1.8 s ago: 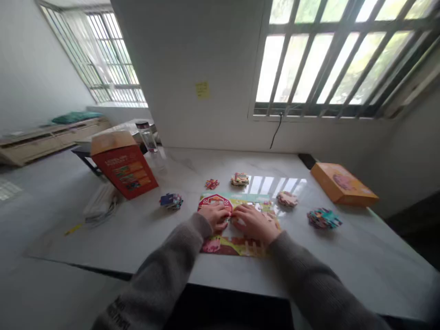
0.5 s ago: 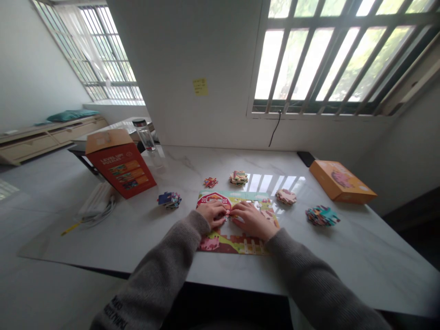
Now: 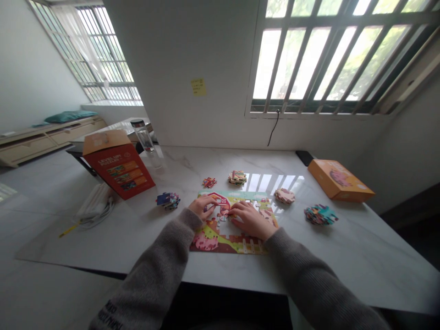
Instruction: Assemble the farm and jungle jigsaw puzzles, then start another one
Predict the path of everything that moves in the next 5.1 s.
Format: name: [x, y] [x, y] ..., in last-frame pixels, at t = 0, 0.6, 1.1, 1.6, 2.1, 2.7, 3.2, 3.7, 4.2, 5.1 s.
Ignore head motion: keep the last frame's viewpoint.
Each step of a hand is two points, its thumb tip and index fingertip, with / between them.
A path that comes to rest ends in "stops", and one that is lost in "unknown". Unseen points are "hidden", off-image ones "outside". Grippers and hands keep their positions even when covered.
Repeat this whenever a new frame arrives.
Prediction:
dark red puzzle piece: [209, 182] [209, 182] [209, 182] [211, 181] [220, 184] [228, 196] [227, 202] [222, 212] [219, 208] [214, 209]
left hand: [214, 207]/[219, 207] [213, 199]/[214, 199] [214, 184]/[208, 181] [209, 185]/[208, 180] [218, 185]/[214, 180] [226, 198]/[218, 192] [215, 189]/[212, 189] unknown
right hand: [233, 220]/[227, 216] [233, 220]/[228, 216] [233, 220]/[228, 215] [233, 221]/[228, 215] [234, 221]/[228, 215] [238, 208]/[234, 196] [234, 212]/[230, 204] [228, 219]/[223, 214] [224, 212]/[222, 208] [223, 216]/[221, 208]

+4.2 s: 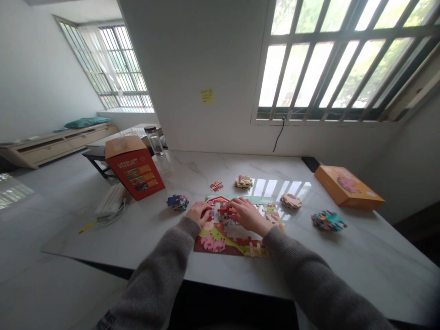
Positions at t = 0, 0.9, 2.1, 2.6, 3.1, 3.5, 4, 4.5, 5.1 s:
dark red puzzle piece: [226, 211] [223, 212] [222, 210] [219, 217] stops
left hand: [208, 212]/[212, 210] [216, 219]/[218, 203] [207, 211]/[212, 209] [207, 213]/[210, 213] [212, 217]/[211, 215] [215, 219]/[213, 215] [216, 221]/[222, 219] [221, 224]/[227, 221] [217, 190]/[216, 184]
right hand: [231, 215]/[229, 211] [230, 219]/[228, 211] [225, 212]/[223, 206] [226, 222]/[222, 217] [224, 223]/[219, 217] [224, 222]/[219, 217] [229, 220]/[223, 217] [234, 222]/[228, 221] [234, 223]/[228, 220]

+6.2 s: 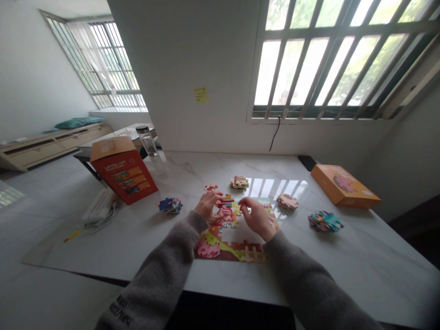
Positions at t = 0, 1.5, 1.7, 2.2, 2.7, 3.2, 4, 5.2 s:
red puzzle piece with blue and yellow stripes: [227, 200] [230, 203] [230, 203] [229, 203] [228, 207] [232, 204] [226, 206] [212, 211]
left hand: [219, 209]/[224, 203] [220, 212]/[224, 200] [220, 210]/[224, 200] [222, 204]/[222, 204] [224, 205]/[218, 210] [227, 207]/[225, 209] [224, 205]/[219, 210] [205, 211]/[209, 211]
right hand: [241, 206]/[238, 207] [235, 213]/[232, 196] [234, 213]/[232, 197] [234, 212]/[233, 204] [236, 211]/[231, 198] [236, 207]/[233, 199] [231, 214]/[228, 204] [218, 214]/[216, 210]

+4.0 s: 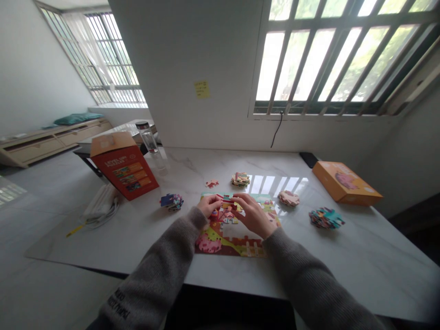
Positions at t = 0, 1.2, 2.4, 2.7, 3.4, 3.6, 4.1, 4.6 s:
red puzzle piece with blue and yellow stripes: [228, 202] [213, 207] [216, 208] [216, 208] hidden hidden hidden hidden
reddish-brown and cream puzzle piece: [212, 184] [212, 184] [212, 184] [214, 182] [237, 202] [238, 203] stops
left hand: [225, 202]/[220, 206] [207, 207]/[211, 207] [210, 191]/[211, 186] [213, 186]/[211, 179] [231, 211]/[235, 203] [230, 208]/[236, 204] [234, 212]/[233, 194] [234, 215]/[232, 202]
right hand: [232, 210]/[230, 201] [220, 210]/[217, 206] [240, 210]/[233, 205] [242, 209]/[236, 202] [245, 200]/[241, 194] [241, 205]/[237, 196] [246, 206]/[237, 196] [244, 204]/[242, 201]

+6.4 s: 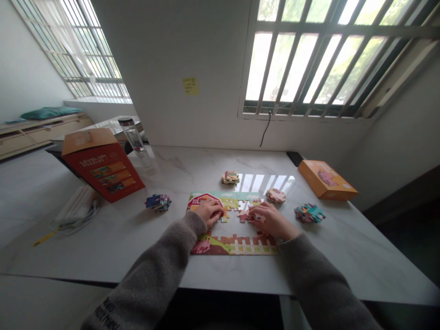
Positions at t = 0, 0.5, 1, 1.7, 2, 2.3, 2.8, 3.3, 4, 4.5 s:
reddish-brown and cream puzzle piece: [244, 216] [245, 215] [249, 216] [252, 218] [253, 219] [245, 217] [246, 218] [246, 218] [244, 214] [250, 200]
left hand: [221, 213]/[224, 215] [221, 214]/[225, 215] [243, 220]/[246, 215] [248, 222]/[251, 220] [249, 220]/[251, 218] [243, 221]/[246, 207] [233, 217]/[234, 210] [230, 211]/[233, 211] [231, 212]/[233, 211] [236, 210]/[238, 199]
right hand: [252, 220]/[249, 218] [257, 214]/[253, 213] [262, 219]/[256, 216] [262, 220]/[256, 220] [261, 221]/[256, 220] [262, 222]/[256, 220] [262, 222]/[257, 221] [256, 216]/[250, 210] [250, 220]/[242, 210] [253, 205]/[252, 199]

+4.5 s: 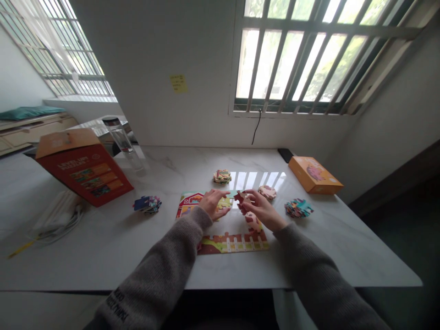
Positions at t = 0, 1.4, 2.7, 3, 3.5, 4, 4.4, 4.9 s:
reddish-brown and cream puzzle piece: [240, 198] [238, 211] [240, 214] [237, 214] [237, 214] [237, 214] [237, 214] hidden
pale pink puzzle piece: [267, 191] [267, 191] [267, 191] [267, 191] [267, 191] [267, 191] [266, 190] [230, 203]
left hand: [227, 208]/[229, 197] [233, 219]/[231, 209] [236, 219]/[236, 210] [222, 199]/[224, 198] [206, 205]/[209, 204] [209, 208]/[211, 208] [209, 209]/[212, 209] [221, 209]/[220, 209]
right hand: [243, 203]/[242, 196] [251, 203]/[248, 203] [252, 217]/[244, 219] [251, 217]/[245, 219] [250, 217]/[246, 219] [257, 208]/[250, 204] [264, 192]/[266, 191] [228, 209]/[229, 196]

